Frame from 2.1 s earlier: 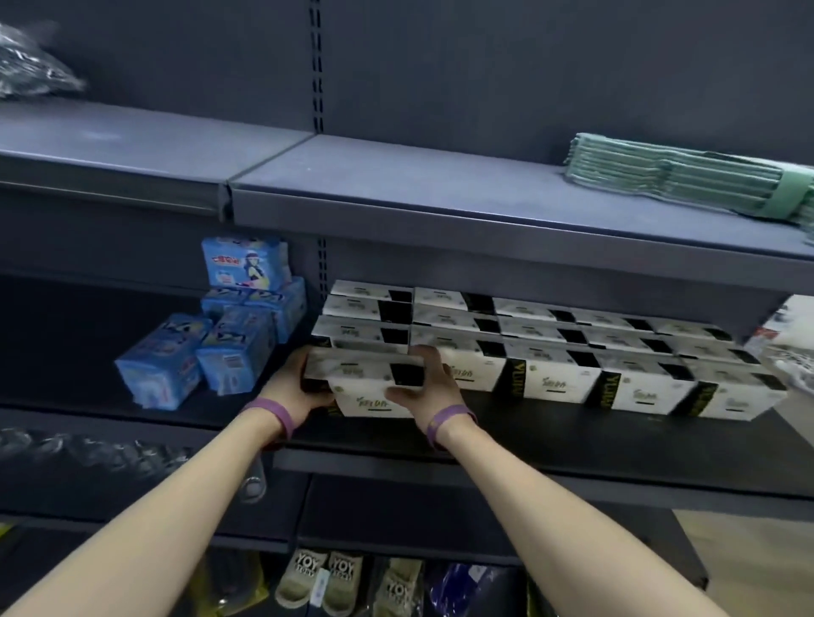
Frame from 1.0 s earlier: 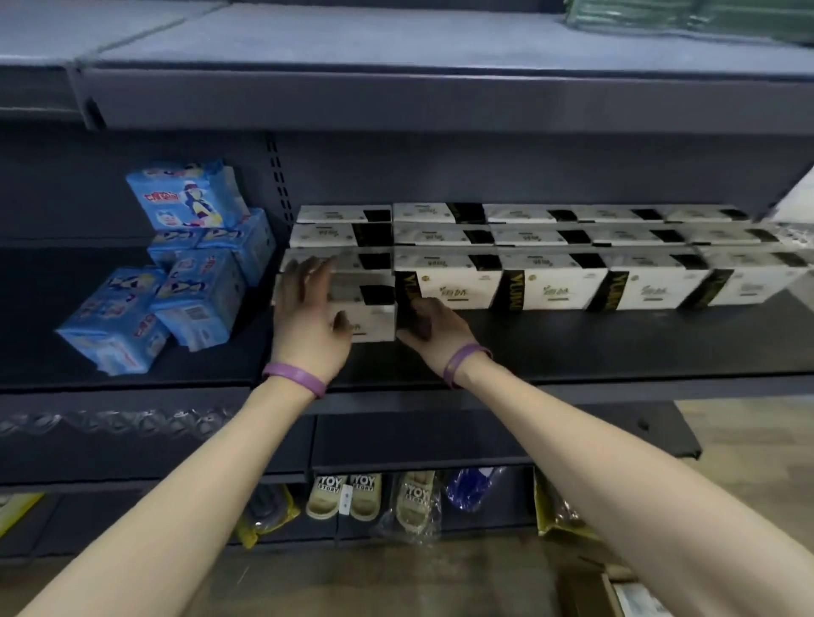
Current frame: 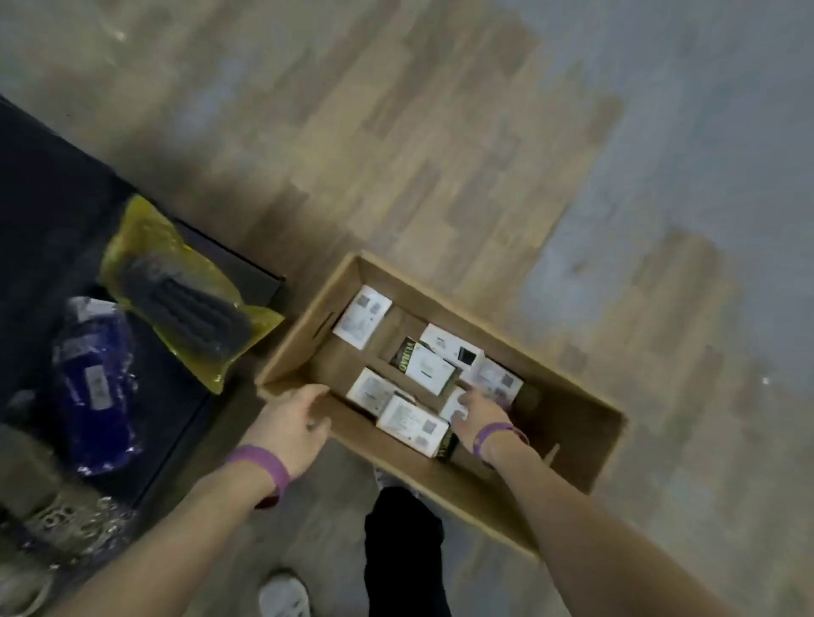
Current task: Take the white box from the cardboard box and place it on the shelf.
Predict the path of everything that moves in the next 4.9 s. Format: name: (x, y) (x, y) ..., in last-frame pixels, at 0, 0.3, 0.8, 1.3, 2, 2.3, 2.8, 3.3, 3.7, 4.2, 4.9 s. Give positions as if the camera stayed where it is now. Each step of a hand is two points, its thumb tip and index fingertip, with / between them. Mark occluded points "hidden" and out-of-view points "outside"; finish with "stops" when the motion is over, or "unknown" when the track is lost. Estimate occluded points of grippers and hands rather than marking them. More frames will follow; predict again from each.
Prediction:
white and black tissue box: (412, 425) (412, 419) (405, 412) (273, 357) hidden hidden hidden hidden hidden hidden hidden
left hand: (332, 416)/(333, 380) (390, 407)/(392, 392) (381, 412)/(386, 401) (232, 313)/(235, 347) unknown
right hand: (449, 417)/(457, 401) (424, 433)/(442, 414) (413, 439)/(426, 414) (309, 408)/(311, 319) unknown

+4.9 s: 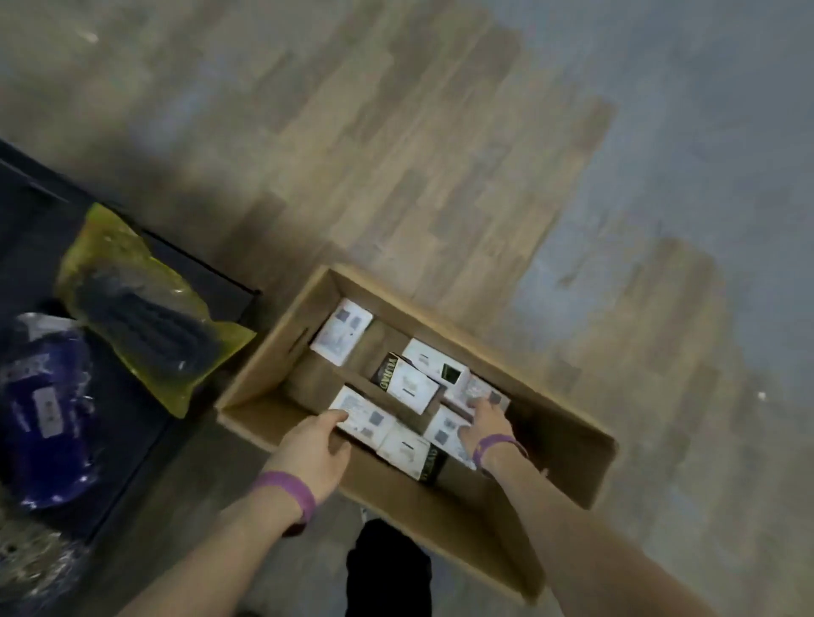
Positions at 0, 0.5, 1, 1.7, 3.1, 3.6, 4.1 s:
white and black tissue box: (435, 363) (429, 368) (380, 403) hidden hidden hidden hidden
left hand: (351, 437)/(350, 402) (352, 433)/(357, 418) (298, 385)/(304, 365) unknown
right hand: (463, 425)/(469, 401) (446, 396)/(458, 376) (409, 404)/(412, 381) unknown

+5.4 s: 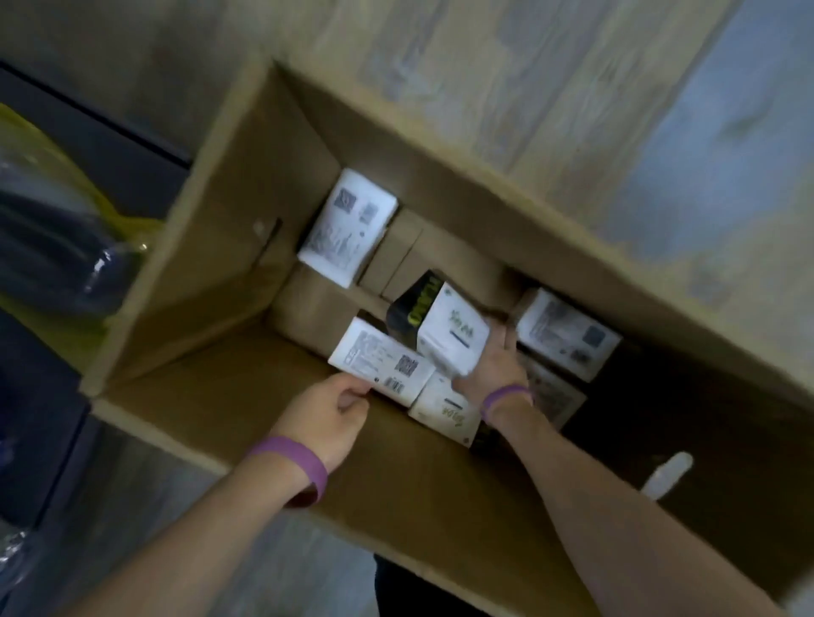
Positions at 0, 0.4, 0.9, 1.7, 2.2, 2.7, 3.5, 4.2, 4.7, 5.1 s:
white and black tissue box: (448, 411) (448, 411) (448, 411) (448, 411) (448, 411) (448, 411) (448, 411) (443, 402) (441, 431) hidden

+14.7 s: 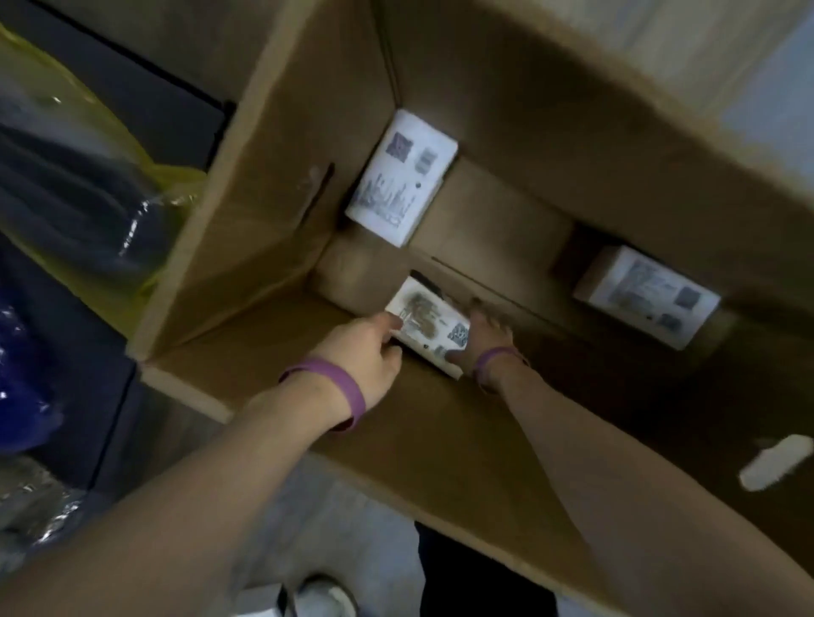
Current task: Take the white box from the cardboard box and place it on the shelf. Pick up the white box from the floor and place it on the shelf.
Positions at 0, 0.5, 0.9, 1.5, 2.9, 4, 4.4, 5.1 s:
white and black tissue box: (429, 324) (432, 357) hidden hidden hidden hidden hidden hidden
left hand: (399, 340)/(402, 311) (385, 413)/(392, 304) unknown
right hand: (441, 355)/(474, 305) (429, 393)/(485, 320) unknown

